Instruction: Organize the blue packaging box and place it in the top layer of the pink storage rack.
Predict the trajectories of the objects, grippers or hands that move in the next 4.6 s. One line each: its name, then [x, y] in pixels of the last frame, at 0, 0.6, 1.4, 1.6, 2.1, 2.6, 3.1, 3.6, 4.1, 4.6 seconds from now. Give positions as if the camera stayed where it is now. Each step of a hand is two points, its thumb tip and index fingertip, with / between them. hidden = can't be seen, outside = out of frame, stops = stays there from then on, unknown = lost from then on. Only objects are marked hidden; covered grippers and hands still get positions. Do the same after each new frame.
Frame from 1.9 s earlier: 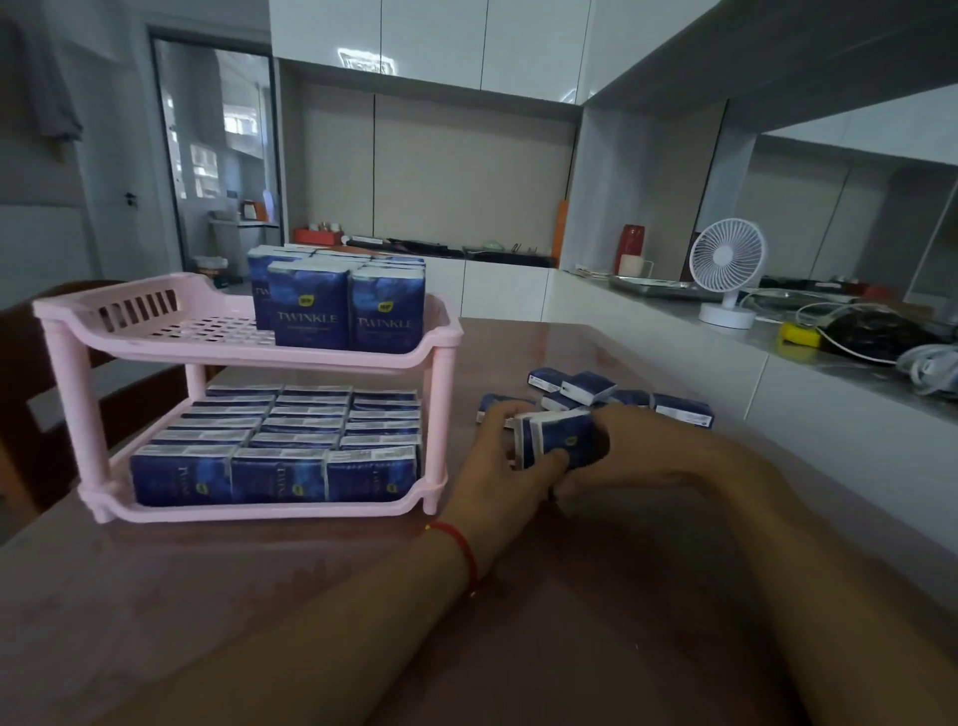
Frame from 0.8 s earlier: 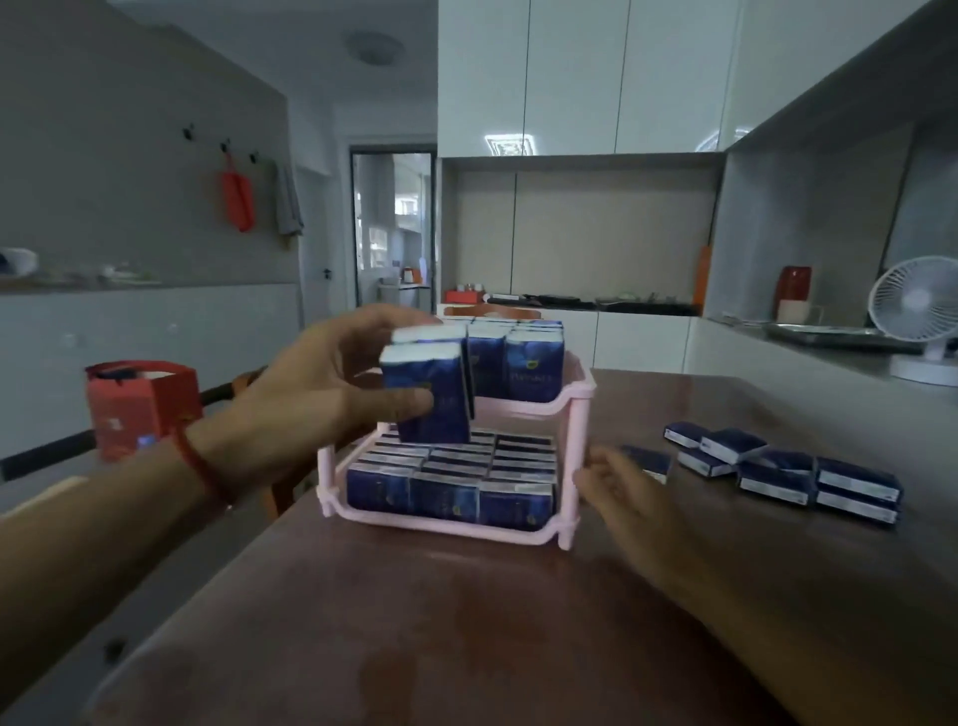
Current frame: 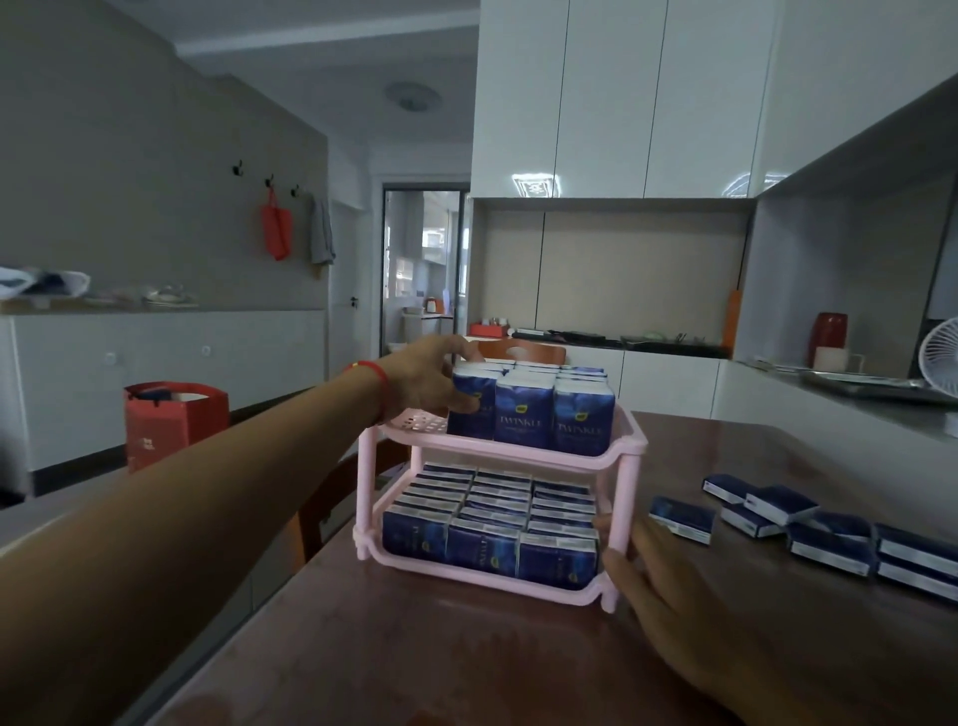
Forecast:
blue tissue pack: [681, 519] [681, 519] [681, 519] [681, 519] [672, 521] [724, 550] [720, 585] [722, 588] [711, 582] [711, 585]
blue tissue pack: [918, 549] [918, 549] [918, 549] [918, 549] [918, 549] [918, 549] [918, 549] [865, 536] [787, 550] [765, 603]
left hand: [469, 406]/[485, 369] [475, 426]/[477, 392] [575, 522]/[587, 497] [721, 654]/[748, 627] [709, 612]/[716, 587] [725, 568]/[716, 566] [703, 573]/[720, 558] [703, 573]/[724, 565] [702, 568]/[708, 544] [747, 632]/[719, 558]
right hand: [603, 554]/[597, 552] [602, 552]/[592, 537] [708, 526]/[714, 512] [727, 564]/[729, 542] [678, 533]/[688, 520] [722, 583]/[720, 529] [927, 585]/[944, 519] [919, 578]/[877, 529] [814, 557]/[784, 518] [775, 578]/[757, 527]

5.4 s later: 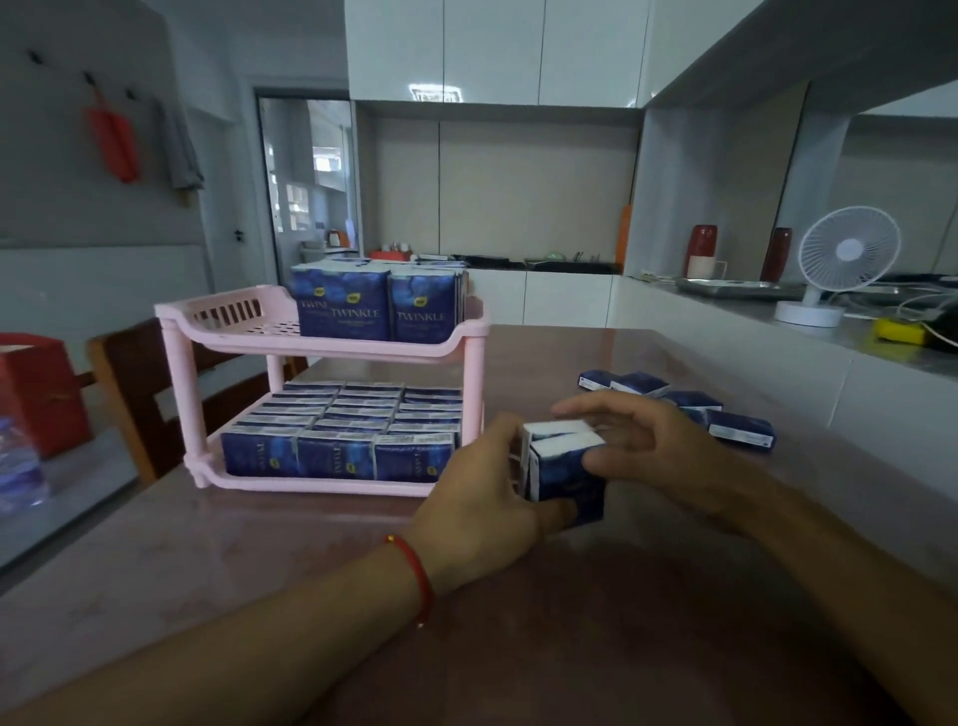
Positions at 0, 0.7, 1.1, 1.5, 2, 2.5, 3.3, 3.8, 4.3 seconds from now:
blue tissue pack: [551, 434] [250, 217] [298, 262] hidden hidden hidden hidden hidden hidden
blue tissue pack: [567, 477] [251, 262] [294, 297] stops
blue tissue pack: [741, 430] [741, 430] [741, 430] [741, 430] [741, 430] [741, 430] [739, 415] [617, 440] [604, 463]
left hand: [580, 513]/[552, 439] [250, 297]/[258, 217] [285, 324]/[305, 263] [270, 322]/[290, 261] [272, 310]/[273, 244] [570, 497]/[593, 443] [616, 505]/[621, 459] [587, 414]/[609, 430] [588, 468]/[589, 436]
right hand: [577, 447]/[557, 417] [517, 380]/[509, 390] [501, 418]/[493, 410] [494, 418]/[484, 411] [497, 417]/[489, 410] [644, 384]/[643, 367] [737, 409]/[748, 430] [613, 439]/[608, 433] [652, 435]/[664, 399]

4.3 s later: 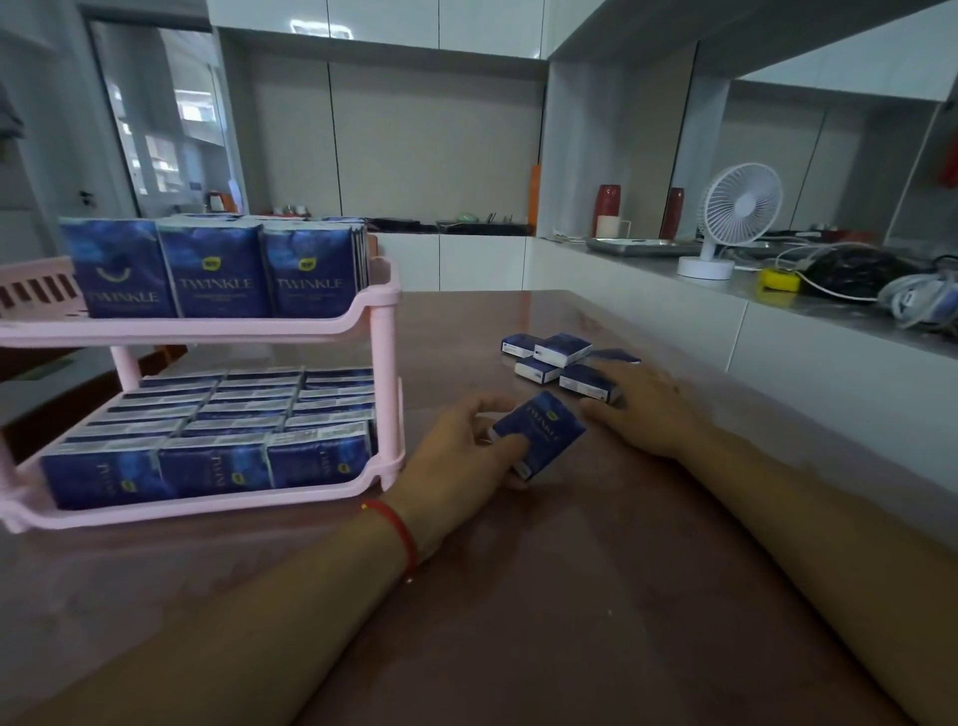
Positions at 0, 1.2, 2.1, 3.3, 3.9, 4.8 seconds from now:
blue tissue pack: [588, 383] [531, 461] [49, 52] [125, 263] [122, 262] hidden
left hand: [522, 442]/[520, 407] [538, 488]/[522, 414] [91, 551]/[64, 570] [123, 533]/[126, 531] [110, 540]/[112, 547] [549, 490]/[554, 457]
right hand: [581, 397]/[588, 360] [537, 463]/[519, 406] outside [117, 258]/[157, 248] [98, 184]/[128, 188] [616, 399]/[637, 352]

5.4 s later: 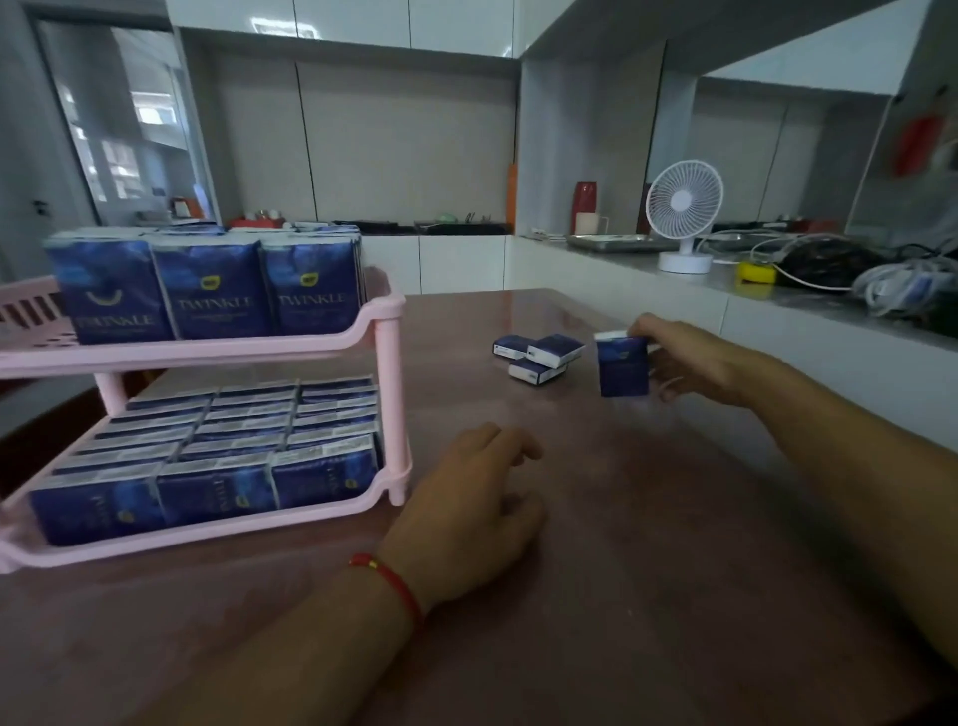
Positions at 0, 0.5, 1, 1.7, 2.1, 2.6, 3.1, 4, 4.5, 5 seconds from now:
blue tissue pack: [623, 364] [517, 443] [511, 440] [494, 482] [130, 494] outside [61, 296] [37, 293] stops
blue tissue pack: [554, 349] [547, 343] [571, 337] [521, 434] [285, 422] [55, 214] [102, 250] hidden hidden hidden
blue tissue pack: [534, 371] [534, 371] [534, 371] [534, 371] [534, 371] [534, 371] [534, 371] [534, 371] [531, 368] [514, 400]
left hand: [543, 493]/[549, 447] [518, 438]/[514, 411] [510, 431]/[501, 390] [521, 472]/[505, 407] [158, 472]/[176, 332] outside [77, 285]/[95, 227] [149, 434]/[161, 398] [480, 529]/[496, 481] [489, 474]/[486, 444]
right hand: [625, 337]/[621, 362] [523, 354]/[537, 390] [576, 351]/[575, 346] [501, 476]/[521, 449] [394, 445]/[380, 433] [454, 384]/[447, 351] [457, 388]/[457, 369] [516, 386]/[516, 387] [519, 371]/[544, 365] [516, 440]/[513, 370]

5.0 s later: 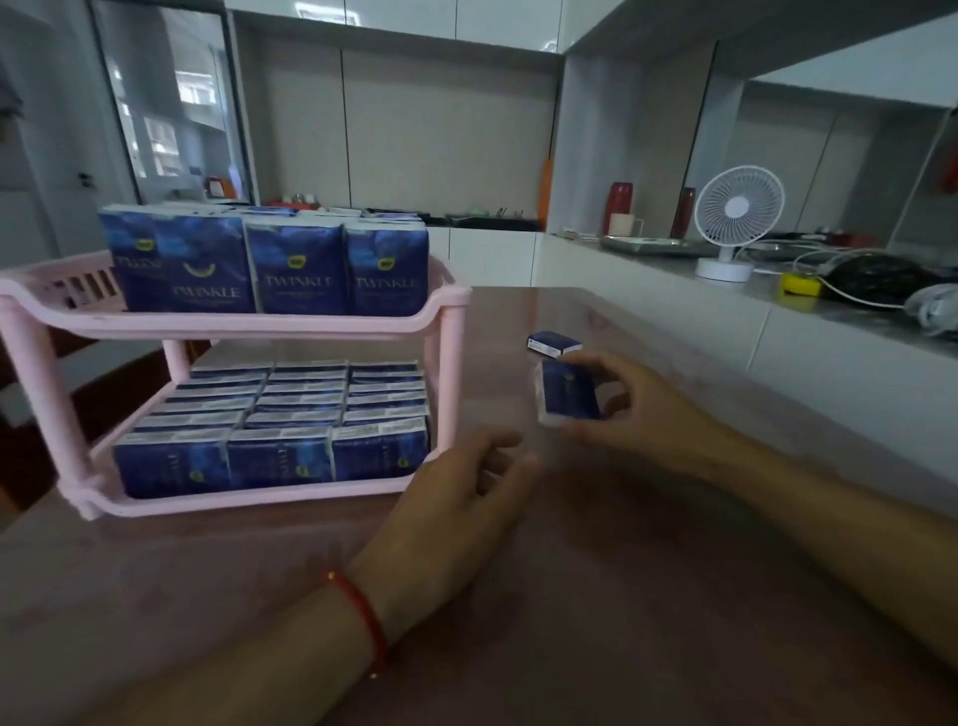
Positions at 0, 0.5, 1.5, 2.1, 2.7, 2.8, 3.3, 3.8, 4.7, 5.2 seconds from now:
blue tissue pack: [567, 392] [515, 487] [523, 503] [508, 515] [316, 471] [119, 381] [57, 219] [99, 250] [128, 263] [128, 265]
blue tissue pack: [554, 344] [554, 344] [586, 399] [513, 461] [365, 416] [223, 331] [128, 199] [154, 229] [143, 213] hidden
left hand: [541, 461]/[536, 433] [530, 464]/[515, 435] [536, 483]/[527, 431] [522, 501]/[499, 430] [328, 488]/[298, 389] [171, 413]/[161, 279] [49, 244]/[72, 141] [74, 257]/[131, 191] [107, 271]/[136, 191] [85, 417]/[94, 399]
right hand: [560, 433]/[559, 364] [569, 373]/[570, 350] [607, 352]/[576, 403] [537, 475]/[563, 512] [505, 406]/[481, 448] [448, 410]/[428, 442] [380, 470]/[370, 486] [366, 489]/[358, 498] [365, 492]/[354, 497] [432, 415]/[437, 400]

